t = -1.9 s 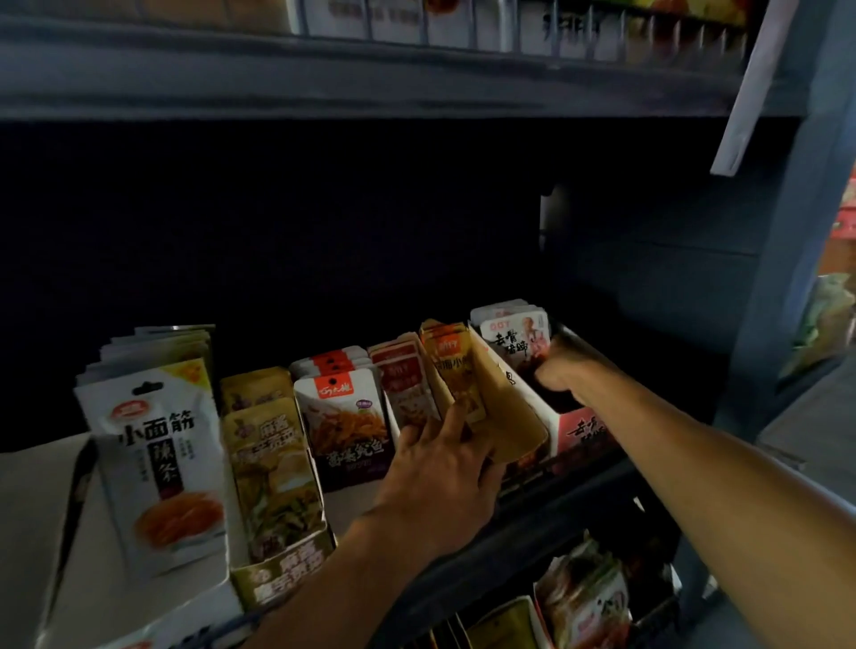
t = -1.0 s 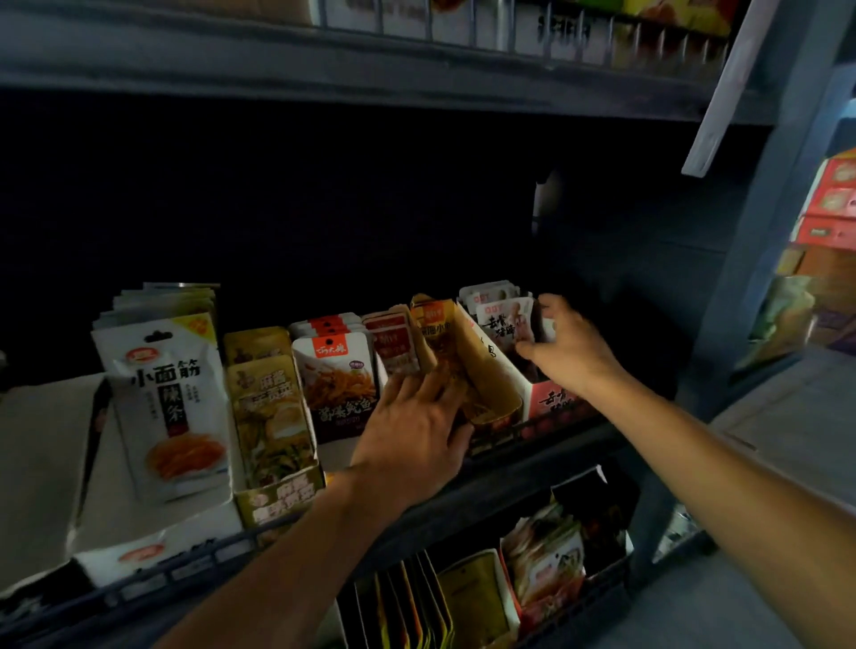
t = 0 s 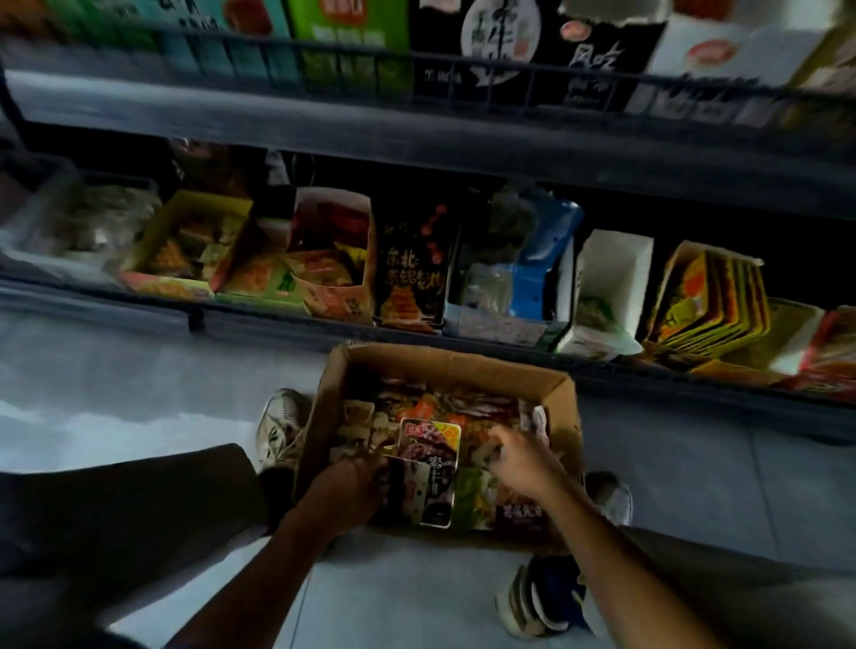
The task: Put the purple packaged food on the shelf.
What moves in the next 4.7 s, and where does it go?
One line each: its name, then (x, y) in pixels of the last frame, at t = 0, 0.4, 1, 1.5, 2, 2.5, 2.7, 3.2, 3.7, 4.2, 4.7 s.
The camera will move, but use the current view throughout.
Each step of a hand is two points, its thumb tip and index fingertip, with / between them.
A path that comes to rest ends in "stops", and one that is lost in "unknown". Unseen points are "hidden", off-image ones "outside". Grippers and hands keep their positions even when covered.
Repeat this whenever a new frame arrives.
dark brown veggie steak packet: (428, 468) (428, 468) (428, 468) (429, 466) (394, 445) (449, 400) (456, 386) (505, 276) (569, 220) (706, 83) outside
purple and white squid packet: hidden hidden hidden hidden hidden (460, 434) (476, 436) (528, 361) (537, 319) (485, 151) outside
green quail egg packet: hidden hidden hidden hidden hidden hidden (431, 472) (465, 424) (486, 421) (453, 285) (333, 79)
yellow fish snack packet: hidden hidden hidden hidden hidden hidden hidden hidden hidden (398, 38) outside
left hand: (385, 487)/(383, 477) (394, 469)/(394, 442) (393, 467)/(395, 441) (394, 463)/(384, 435) (372, 441)/(367, 418) (392, 424)/(398, 420) (408, 360)/(419, 357) (497, 384)/(518, 374) (544, 358)/(547, 327) (507, 196)/(532, 165) outside
right hand: (489, 467)/(481, 449) (473, 437)/(475, 389) (457, 449)/(470, 437) (411, 459)/(444, 425) (398, 461)/(412, 452) (490, 401)/(484, 390) (508, 387)/(498, 382) (558, 313)/(553, 287) (569, 247)/(576, 261) (757, 96)/(762, 100) outside

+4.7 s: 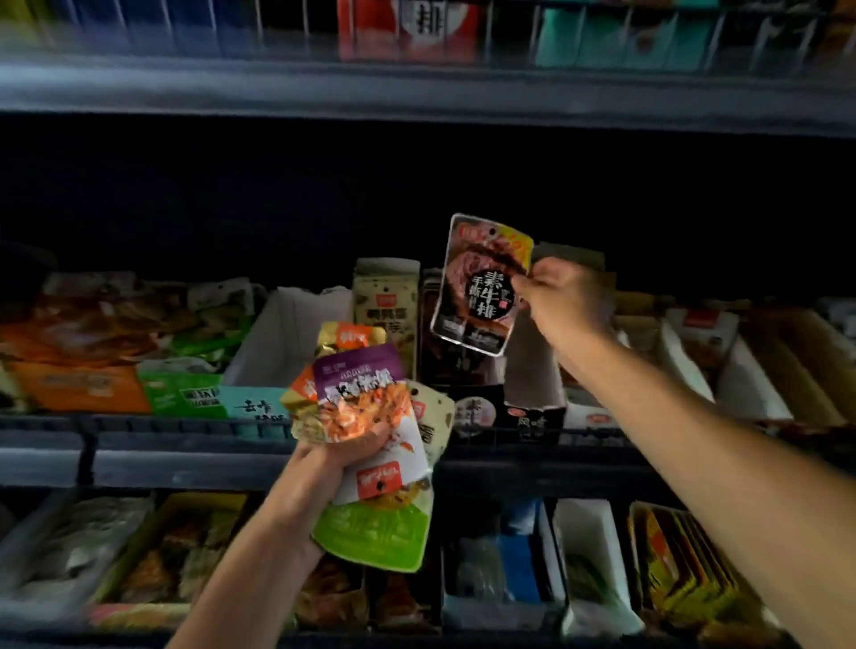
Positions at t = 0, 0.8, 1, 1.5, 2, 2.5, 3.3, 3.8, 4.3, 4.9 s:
dark brown veggie steak packet: (481, 285) (465, 329) (462, 336) (454, 358) stops
purple and white squid packet: (370, 422) (399, 428) (401, 428) (678, 432) (722, 380) (716, 404) (708, 415) (708, 417) (713, 421) (713, 427)
green quail egg packet: (388, 495) (397, 512) (400, 514) (691, 521) (727, 456) (719, 475) (711, 489) (712, 487) (719, 489) (719, 498)
yellow fish snack packet: (350, 340) (424, 325) (450, 319) outside (855, 350) (846, 404) (844, 406) (846, 405) (855, 409) (835, 358)
yellow fish snack packet: (308, 397) (342, 384) (343, 383) (618, 380) (674, 335) (668, 354) (659, 360) (661, 362) (663, 365) (663, 370)
left hand: (396, 429)/(401, 409) (428, 457)/(424, 428) (429, 455)/(428, 428) (717, 461)/(689, 428) (757, 405)/(737, 380) (746, 424)/(726, 393) (722, 427)/(724, 398) (725, 429)/(728, 400) (731, 435)/(735, 404) (736, 440)/(733, 409)
right hand: (509, 281)/(515, 291) (447, 301)/(443, 293) (482, 291)/(478, 287) outside (837, 319)/(835, 312) (841, 418)/(816, 407) (810, 397)/(799, 404) (800, 409)/(794, 400) (814, 394)/(820, 395) (830, 354)/(794, 312)

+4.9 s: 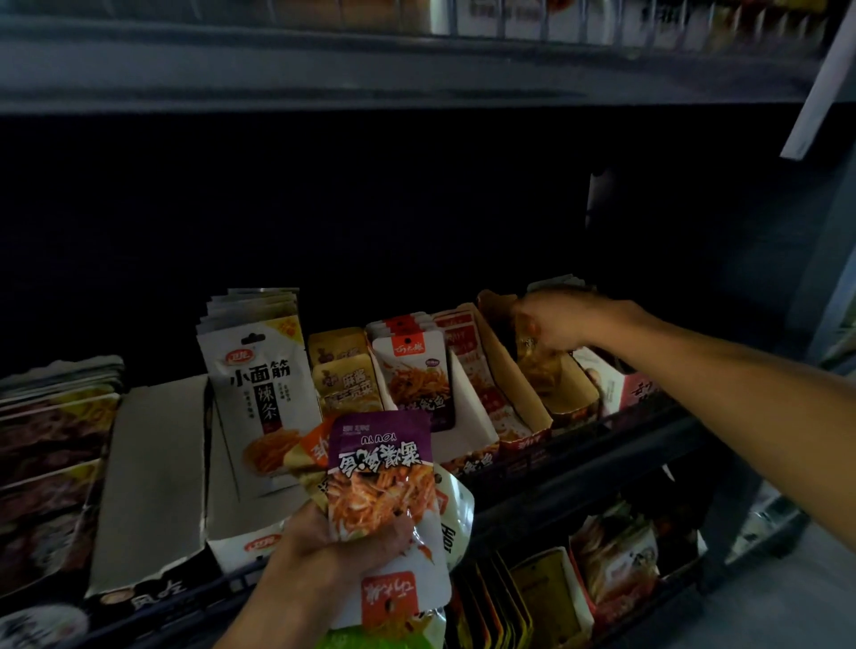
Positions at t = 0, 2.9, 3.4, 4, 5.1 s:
purple and white squid packet: (384, 515) (381, 526) (432, 560) (481, 418) (424, 378)
green quail egg packet: (388, 636) outside outside outside (300, 612)
yellow fish snack packet: (535, 351) (513, 335) stops
yellow fish snack packet: (312, 455) (304, 473) (292, 572) (134, 558) (155, 552)
left hand: (416, 520)/(404, 479) (414, 547)/(402, 499) outside/(396, 608) (265, 605)/(260, 559) (251, 560)/(255, 539)
right hand: (540, 343)/(506, 306) (528, 332)/(514, 324) (426, 565)/(425, 526) (500, 380)/(503, 373) (313, 603)/(318, 561)

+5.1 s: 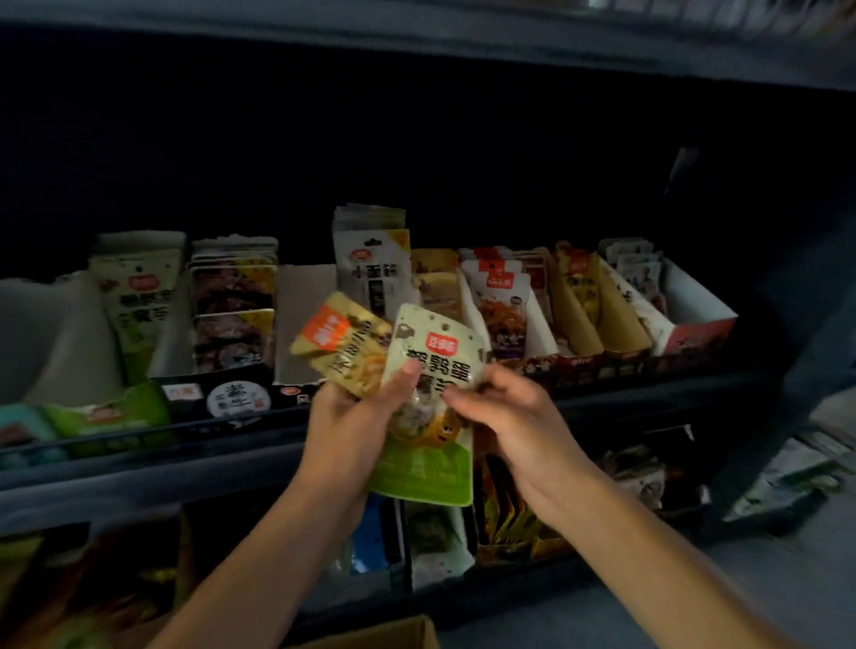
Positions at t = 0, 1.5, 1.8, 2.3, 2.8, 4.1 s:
green quail egg packet: (428, 405) (172, 327) (136, 329) stops
yellow fish snack packet: (348, 348) outside outside (511, 369) (620, 271) hidden
left hand: (405, 365)/(403, 358) outside outside (499, 367)/(508, 346) (590, 362)/(607, 325) outside
right hand: (440, 399)/(438, 383) (160, 299)/(160, 260) (105, 269)/(122, 263) (527, 334)/(518, 319) (629, 251)/(624, 250) outside

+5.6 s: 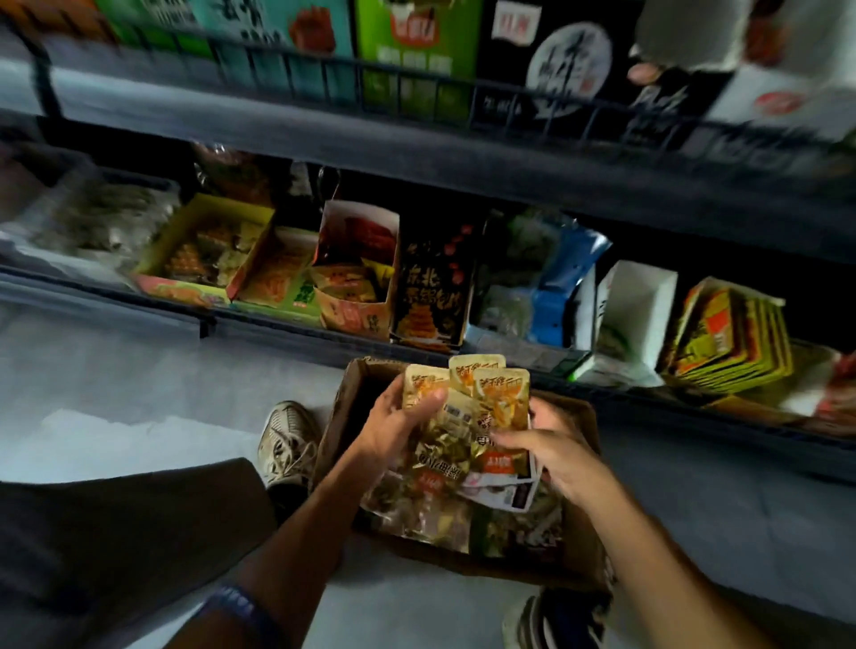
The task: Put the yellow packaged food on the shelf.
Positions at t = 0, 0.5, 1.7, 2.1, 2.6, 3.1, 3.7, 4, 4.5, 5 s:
yellow fish snack packet: (502, 422) (609, 339) outside outside outside outside stops
pair of pink and white snack packets: (506, 487) (592, 465) outside outside outside outside outside outside outside outside
bunch of yellow fish snack packets: (444, 428) (513, 381) outside outside outside outside (750, 21) outside outside outside
left hand: (446, 399)/(438, 378) (547, 392)/(530, 327) outside outside outside outside (827, 0)/outside outside outside outside
right hand: (485, 438)/(493, 407) (589, 343)/(586, 329) outside outside outside outside outside outside outside outside

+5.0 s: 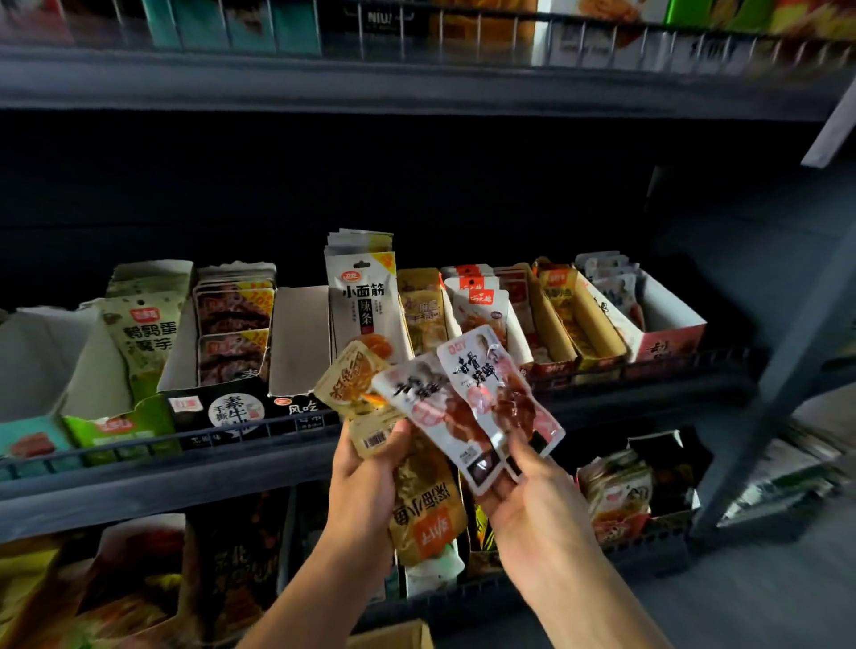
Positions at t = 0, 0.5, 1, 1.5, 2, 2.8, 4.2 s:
pair of pink and white snack packets: (471, 404) (435, 411) (523, 356) (566, 358) (658, 260) (626, 292) (527, 312)
bunch of yellow fish snack packets: (399, 458) (425, 515) (462, 431) (497, 366) (491, 349) (496, 354) (258, 630)
left hand: (412, 425)/(404, 404) (448, 424)/(436, 398) (524, 383)/(519, 359) (533, 349)/(523, 339) (511, 335)/(500, 323) (515, 343)/(510, 333) (213, 550)/(275, 554)
right hand: (507, 432)/(494, 420) (467, 446)/(467, 420) (530, 365)/(538, 342) (569, 383)/(556, 366) (650, 284)/(661, 268) (644, 316)/(644, 303) (296, 566)/(294, 530)

